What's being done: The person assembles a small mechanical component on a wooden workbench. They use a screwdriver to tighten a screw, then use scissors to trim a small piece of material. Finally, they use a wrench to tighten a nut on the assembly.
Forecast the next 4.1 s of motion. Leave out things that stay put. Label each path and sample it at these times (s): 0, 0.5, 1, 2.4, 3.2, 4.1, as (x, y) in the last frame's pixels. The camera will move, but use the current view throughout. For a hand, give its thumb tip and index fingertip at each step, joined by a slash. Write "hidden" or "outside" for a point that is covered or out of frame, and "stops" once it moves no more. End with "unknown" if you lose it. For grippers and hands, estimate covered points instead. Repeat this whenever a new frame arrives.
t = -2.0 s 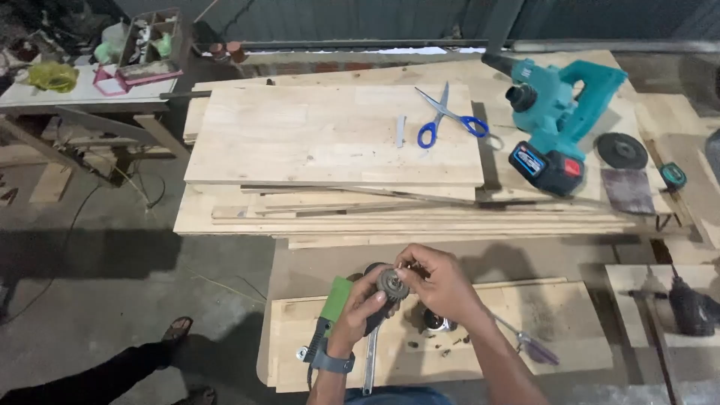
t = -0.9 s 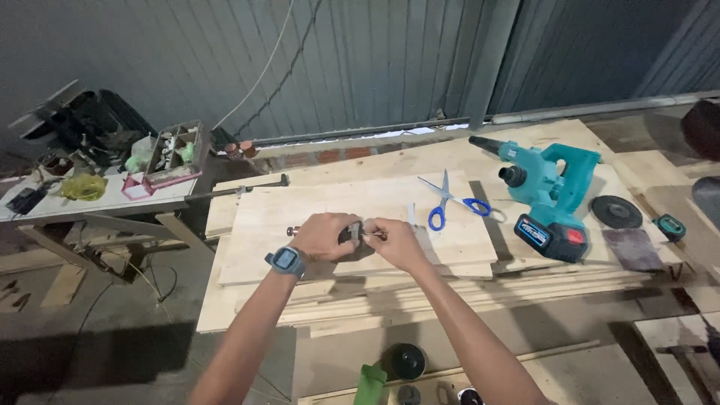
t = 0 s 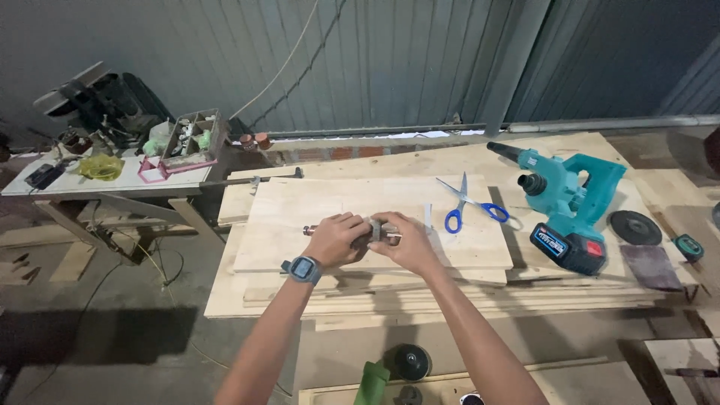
round grey metal gear: (375, 231) (403, 224) (408, 234) stops
metal motor armature with shaft: (343, 231) (339, 230) (343, 222) (347, 216) (335, 222) (332, 219)
thin narrow metal shim strip: (391, 234) (385, 231) (368, 201) (367, 191) (353, 217) (342, 211)
left hand: (364, 238)/(366, 233) (369, 239)/(366, 233) (359, 213)/(358, 214) (346, 190)/(350, 194) (322, 194)/(330, 194) (323, 199)/(329, 200)
right hand: (369, 245)/(370, 218) (388, 232)/(396, 211) (397, 244)/(406, 218) (362, 199)/(361, 180) (356, 224)/(362, 217) (337, 212)/(344, 211)

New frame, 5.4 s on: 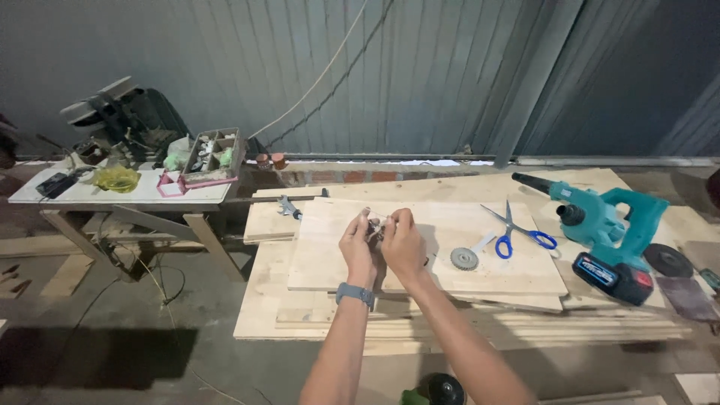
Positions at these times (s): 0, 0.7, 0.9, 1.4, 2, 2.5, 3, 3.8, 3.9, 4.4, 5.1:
metal motor armature with shaft: (376, 234) (396, 244) (395, 245) (395, 244) (394, 245) (394, 244) (394, 248) (389, 248) stops
thin narrow metal shim strip: (382, 219) (372, 218) (372, 218) (370, 218) (368, 220) (368, 221) (368, 223) (369, 236) (367, 235) (358, 237) hidden
left hand: (367, 215)/(372, 211) (348, 231)/(354, 225) (343, 241)/(356, 228) (353, 241)/(366, 235) (352, 240)/(362, 237) (351, 244)/(362, 240) (355, 250)/(359, 249) stops
right hand: (392, 219)/(393, 221) (385, 220)/(387, 225) (382, 222)/(386, 225) (384, 221)/(387, 225) (380, 223)/(384, 226) (380, 223)/(383, 227) (380, 223)/(383, 227) (375, 230)/(371, 230) (375, 229)/(372, 229) (365, 241)/(367, 235) (370, 242)/(367, 236)

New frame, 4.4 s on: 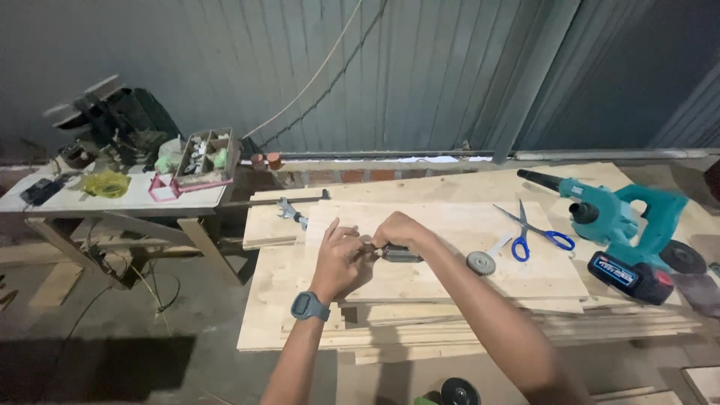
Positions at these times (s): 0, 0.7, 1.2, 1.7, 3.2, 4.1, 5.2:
metal motor armature with shaft: (401, 253) (400, 257) (398, 257) (401, 258) (406, 263) (400, 268) (408, 267)
thin narrow metal shim strip: (369, 244) hidden hidden hidden (383, 260) (370, 261) (362, 253)
right hand: (376, 247)/(376, 241) (380, 248)/(376, 241) (377, 250)/(370, 246) (377, 251)/(368, 247) (384, 275)/(381, 263) (380, 264)/(376, 266) (381, 257)/(373, 254)

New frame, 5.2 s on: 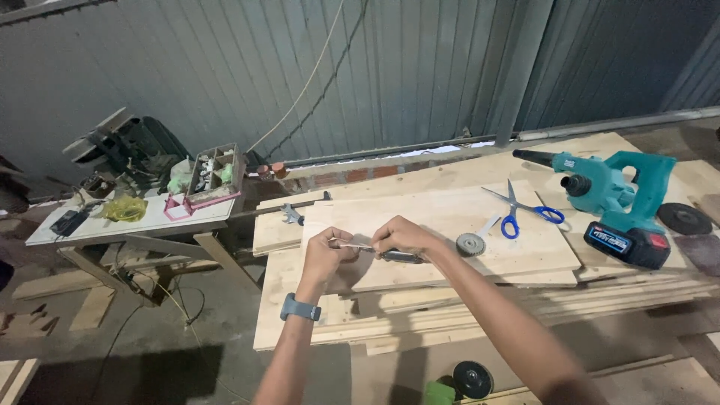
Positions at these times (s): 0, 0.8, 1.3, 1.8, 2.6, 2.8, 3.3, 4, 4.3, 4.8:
metal motor armature with shaft: (401, 254) (400, 256) (399, 257) (399, 258) (395, 261) (397, 260) (404, 242) (439, 220) (425, 227) (410, 233)
thin narrow metal shim strip: (354, 245) (355, 247) (355, 248) (355, 251) (361, 258) (361, 259) (369, 231) (425, 175) (410, 182) (385, 215)
left hand: (356, 254)/(351, 239) (357, 256)/(357, 243) (354, 257)/(358, 243) (352, 257)/(358, 250) (349, 260)/(351, 261) (350, 261)/(351, 260) (331, 225)/(342, 238) (407, 240)/(406, 232) (383, 219)/(388, 216) (383, 216)/(380, 214)
right hand: (373, 247)/(366, 245) (376, 249)/(370, 249) (371, 249)/(364, 248) (372, 252)/(364, 254) (373, 258)/(365, 260) (372, 260)/(364, 260) (377, 233)/(370, 232) (430, 193)/(425, 194) (416, 202)/(410, 199) (397, 219)/(388, 215)

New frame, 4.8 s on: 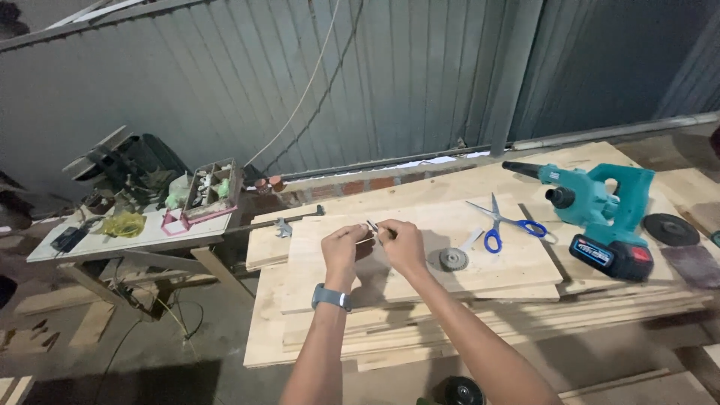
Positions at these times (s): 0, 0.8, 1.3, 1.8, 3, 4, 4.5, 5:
round grey metal gear: (453, 259) (453, 259) (453, 259) (453, 259) (453, 259) (453, 259) (440, 245) (415, 247)
metal motor armature with shaft: (394, 245) (395, 252) (392, 255) (394, 249) (416, 257) (519, 237) (538, 236) (494, 245)
thin narrow metal shim strip: (369, 228) (358, 230) (356, 237) (358, 237) (373, 255) (463, 230) (489, 229) (436, 242)
left hand: (366, 230)/(364, 227) (363, 234)/(365, 235) (353, 239)/(359, 244) (357, 236)/(364, 245) (366, 252)/(367, 251) (368, 306)/(377, 307) (447, 251)/(439, 231) (399, 245)/(409, 233)
right hand: (381, 232)/(372, 228) (374, 239)/(366, 237) (373, 242)/(365, 246) (373, 244)/(364, 242) (390, 256)/(387, 261) (479, 230)/(472, 228) (503, 229)/(495, 233) (466, 241)/(456, 250)

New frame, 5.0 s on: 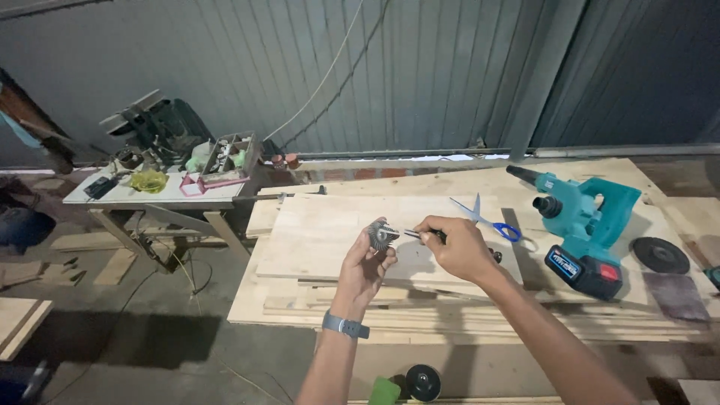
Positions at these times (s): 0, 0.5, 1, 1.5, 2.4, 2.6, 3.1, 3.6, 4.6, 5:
round grey metal gear: (379, 234) (375, 238) (380, 240) (395, 238) (376, 242) (370, 243) (352, 205) (367, 210) (377, 213) (380, 217)
metal motor armature with shaft: (453, 243) (449, 252) (451, 251) (445, 250) (411, 257) (400, 257) (370, 228) (376, 234) hidden hidden
thin narrow metal shim strip: (399, 232) (398, 244) (398, 244) (382, 240) (359, 238) (354, 236) (361, 218) (369, 198) (380, 202) (382, 204)
left hand: (367, 230)/(382, 221) (364, 234)/(376, 224) (372, 239)/(380, 228) (395, 243)/(391, 231) (377, 242)/(372, 239) (372, 240)/(366, 245) (356, 206)/(344, 211) (381, 207)/(371, 205) (398, 215)/(384, 213) (395, 220)/(384, 219)
right hand: (428, 235)/(417, 242) (419, 246)/(418, 255) (423, 244)/(420, 256) (419, 243)/(414, 254) (389, 246)/(380, 247) (384, 249)/(375, 245) (361, 212)/(360, 215) (377, 219)/(376, 224) (361, 218)/(367, 208) (366, 216)/(374, 205)

